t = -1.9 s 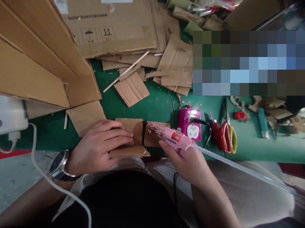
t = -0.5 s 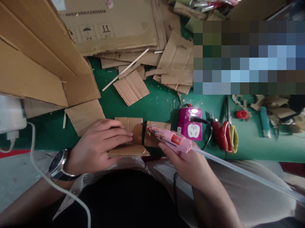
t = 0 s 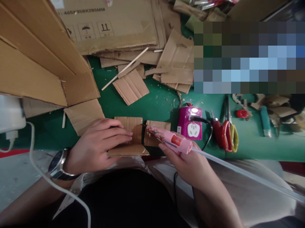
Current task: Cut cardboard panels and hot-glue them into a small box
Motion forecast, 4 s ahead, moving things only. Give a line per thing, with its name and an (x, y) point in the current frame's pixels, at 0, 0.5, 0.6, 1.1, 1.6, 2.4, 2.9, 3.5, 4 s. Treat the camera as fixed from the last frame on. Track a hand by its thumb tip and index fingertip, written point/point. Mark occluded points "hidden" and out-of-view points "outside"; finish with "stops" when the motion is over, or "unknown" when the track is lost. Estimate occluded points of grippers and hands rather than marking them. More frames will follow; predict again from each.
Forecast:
pink hot glue gun: (173, 139) (172, 142) (172, 142) (172, 144) (173, 146) (173, 150) (176, 148) (173, 148) (173, 150)
right hand: (160, 142)/(151, 129) (161, 144)/(150, 130) (162, 145)/(150, 130) (161, 147)/(150, 131) (162, 148)/(150, 136) (162, 152)/(149, 140) (165, 151)/(155, 141) (163, 152)/(151, 137) (163, 154)/(152, 140)

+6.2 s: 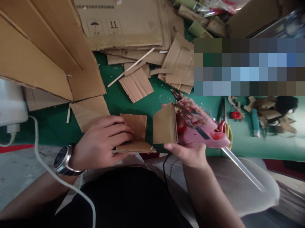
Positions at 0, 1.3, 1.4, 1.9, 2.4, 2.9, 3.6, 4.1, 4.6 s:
pink hot glue gun: (198, 125) (182, 125) (182, 125) (178, 117) (175, 114) (168, 115) (176, 108) (172, 106) (170, 106)
small square cardboard panel: (165, 125) (154, 132) (154, 132) (152, 130) (145, 129) (146, 128) (152, 131) stops
left hand: (133, 149)/(134, 141) (120, 138)/(131, 139) (120, 138)/(131, 139) (122, 138)/(133, 138) (123, 140)/(138, 137) (121, 140)/(143, 136) (120, 141)/(138, 137) stops
right hand: (162, 140)/(161, 111) (150, 150)/(152, 123) (151, 149)/(156, 119) (158, 140)/(157, 111) (153, 134)/(156, 117) (139, 132)/(146, 111) (159, 118)/(162, 117) (157, 118)/(158, 118) (155, 121)/(155, 121)

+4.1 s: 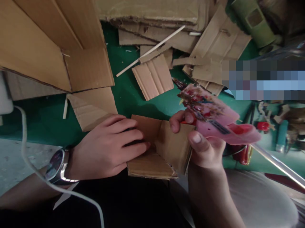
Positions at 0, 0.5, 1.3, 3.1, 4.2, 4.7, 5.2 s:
pink hot glue gun: (213, 117) (209, 116) (207, 119) (270, 181) (221, 160) (203, 138) (204, 142)
L-shaped cardboard box assembly: (148, 152) (148, 151) (148, 151) (160, 167) (165, 144) (163, 130) (167, 135)
small square cardboard panel: (175, 146) (174, 146) (174, 146) (187, 165) (144, 145) (146, 125) (155, 125)
left hand: (125, 147)/(148, 145) (124, 146)/(148, 145) (125, 144)/(142, 148) unknown
right hand: (187, 131)/(181, 127) (183, 135)/(177, 131) (180, 140)/(178, 130) (251, 188)/(218, 171) (183, 168)/(203, 129) (174, 144)/(186, 119) (174, 148)/(185, 121)

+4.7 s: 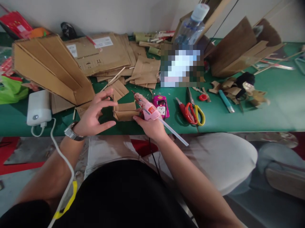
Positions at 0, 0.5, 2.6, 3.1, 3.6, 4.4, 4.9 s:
pink hot glue gun: (149, 110) (148, 111) hidden (151, 110) (162, 121) (136, 133) (134, 135)
left hand: (116, 121)/(117, 105) (116, 117)/(119, 112) (116, 117)/(117, 112) (115, 117)/(117, 112) (115, 117)/(116, 112) (116, 116)/(118, 113) (116, 115)/(119, 113)

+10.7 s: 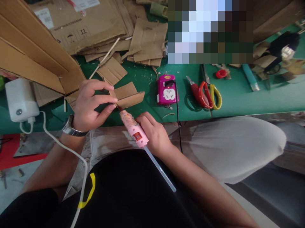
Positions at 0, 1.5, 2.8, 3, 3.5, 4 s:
pink hot glue gun: (134, 129) (150, 124) hidden (153, 122) (145, 123) (144, 118)
right hand: (137, 126)/(133, 126) (143, 145)/(138, 121) unknown

